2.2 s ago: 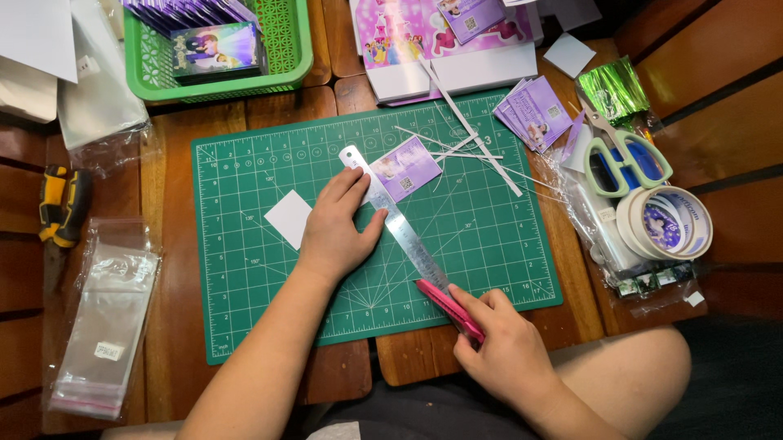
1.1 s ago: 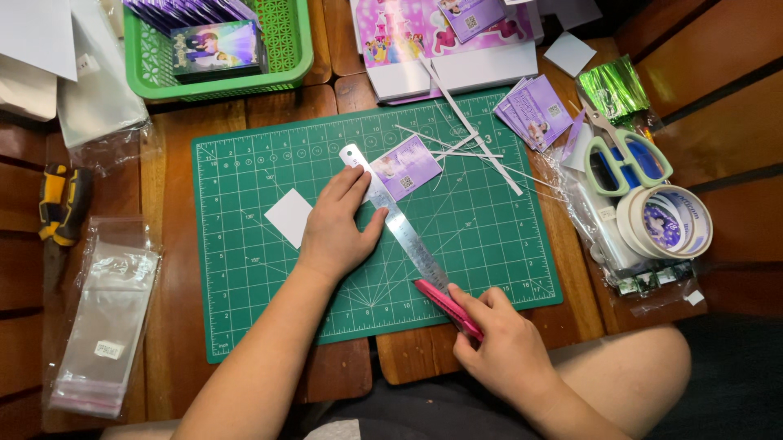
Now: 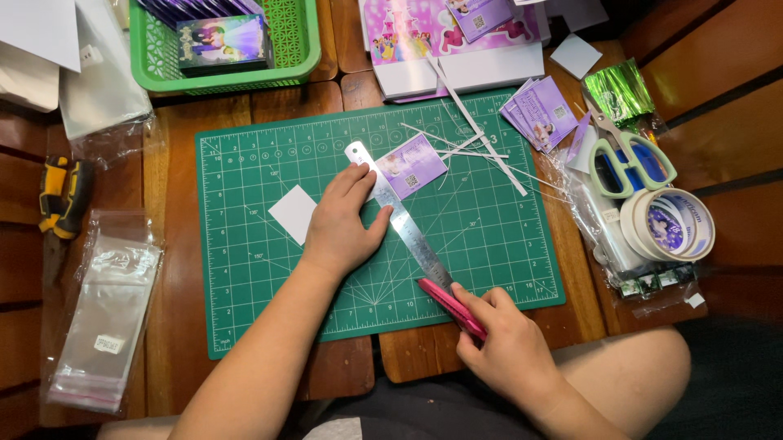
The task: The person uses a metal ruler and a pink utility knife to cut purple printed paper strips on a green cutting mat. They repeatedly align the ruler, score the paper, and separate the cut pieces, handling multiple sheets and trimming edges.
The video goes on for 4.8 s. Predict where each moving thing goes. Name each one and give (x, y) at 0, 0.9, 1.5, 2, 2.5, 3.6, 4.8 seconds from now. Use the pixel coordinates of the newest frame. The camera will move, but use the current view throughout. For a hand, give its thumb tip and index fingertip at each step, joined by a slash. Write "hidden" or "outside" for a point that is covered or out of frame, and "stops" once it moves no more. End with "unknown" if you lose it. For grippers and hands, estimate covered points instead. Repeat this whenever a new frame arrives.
metal ruler: (407, 230) (401, 220) (391, 207) (392, 206) (408, 231) (406, 226) (533, 167)
pink utility knife: (453, 308) (391, 179) (381, 179) (389, 191) (443, 244) (463, 300) (572, 279)
purple printed card: (411, 166) (411, 166) (411, 166) (411, 166) (411, 166) (370, 149) (473, 188)
white paper rectangle: (294, 214) (294, 214) (294, 214) (294, 214) (294, 214) (294, 214) (440, 151)
left hand: (388, 209)/(374, 175) (395, 216)/(378, 189) (395, 211)/(382, 188) (394, 212)/(382, 192) (393, 217)/(379, 196) (350, 153)/(356, 148) (457, 182)/(445, 192)
right hand: (466, 336)/(454, 284) (396, 200)/(387, 164) (389, 200)/(378, 173) (399, 214)/(387, 183) (456, 267)/(437, 230) (465, 339)/(472, 301) (542, 313)/(556, 283)

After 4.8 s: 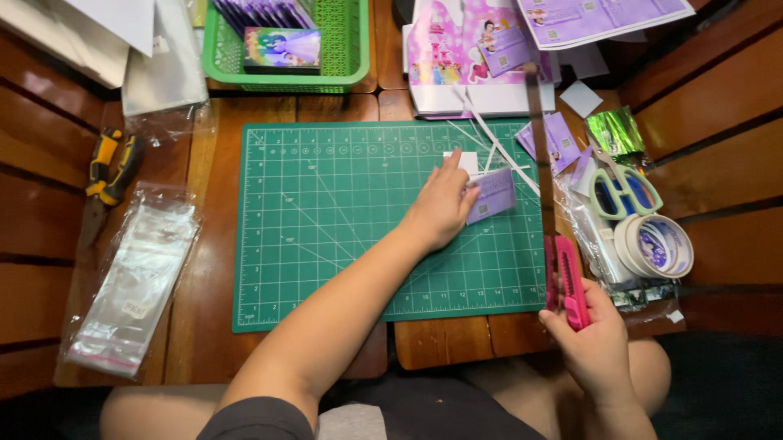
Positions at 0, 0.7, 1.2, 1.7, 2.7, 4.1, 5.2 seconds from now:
metal ruler: (543, 183) (444, 210) (384, 233) (375, 246) stops
pink utility knife: (571, 284) (498, 292) (439, 300) (421, 310) stops
purple printed card: (491, 196) (347, 218) (346, 220) (352, 215) (348, 225) stops
left hand: (478, 189)/(465, 198) (329, 182)/(320, 167) (342, 228)/(341, 216) (350, 227)/(345, 200) (360, 231)/(344, 195) stops
right hand: (544, 313)/(557, 287) (473, 321)/(481, 280) (433, 330)/(434, 286) (425, 339)/(423, 294) stops

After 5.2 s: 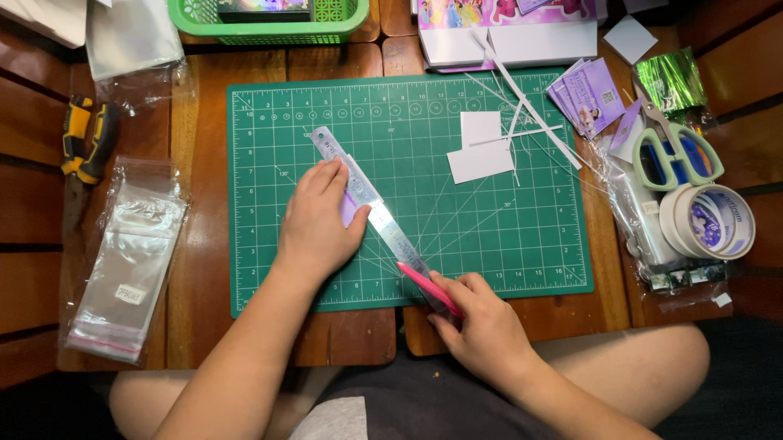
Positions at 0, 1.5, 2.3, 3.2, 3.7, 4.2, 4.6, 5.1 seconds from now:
metal ruler: (383, 221) (348, 205) (374, 225) (371, 244) stops
pink utility knife: (431, 290) (338, 177) (385, 229) (518, 220) (526, 227) (539, 249) (552, 272) (552, 272)
purple printed card: (351, 202) hidden hidden (335, 198) (341, 198) (299, 192) (275, 190) (273, 193)
left hand: (366, 209)/(344, 167) (362, 214)/(347, 172) (366, 211)/(346, 173) (350, 225)/(305, 187) (347, 209)/(316, 178) (285, 179)/(271, 155) (261, 180)/(235, 156) (255, 181)/(230, 165)
right hand: (435, 320)/(431, 274) (368, 199)/(359, 167) (405, 242)/(392, 216) (534, 231)/(526, 197) (541, 242)/(531, 212) (448, 195)/(444, 173) (373, 182)/(382, 181) (413, 161)/(416, 160)

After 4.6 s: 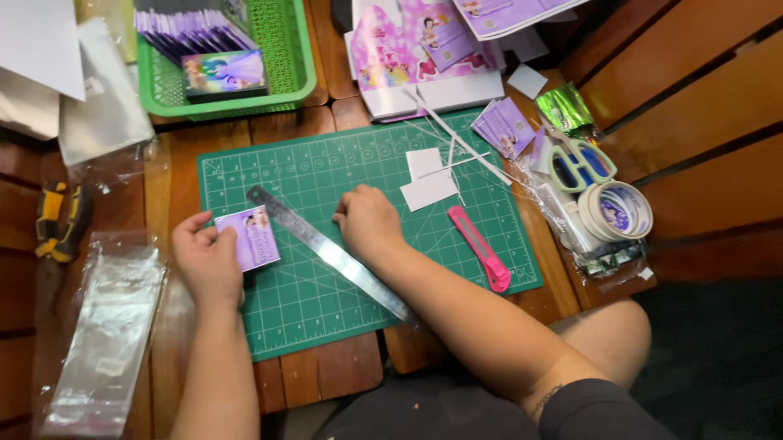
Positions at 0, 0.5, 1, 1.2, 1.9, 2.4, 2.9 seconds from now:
purple printed card: (247, 238) (246, 240) (248, 240) (246, 234) (388, 260) (505, 117) (512, 120)
thin white paper strip: (357, 225) (364, 225) (387, 214) (396, 210) (402, 204) stops
left hand: (233, 232)/(207, 213) (228, 232)/(203, 221) (230, 231)/(205, 219) (231, 227)/(209, 205) (375, 220)/(378, 205) (309, 210)/(305, 199) (315, 217)/(314, 209)
right hand: (336, 219)/(345, 217) (369, 196)/(372, 194) (374, 238)/(368, 236) (408, 201)/(404, 202) (410, 233)/(399, 240) (516, 131)/(527, 110) (440, 174)/(471, 125)

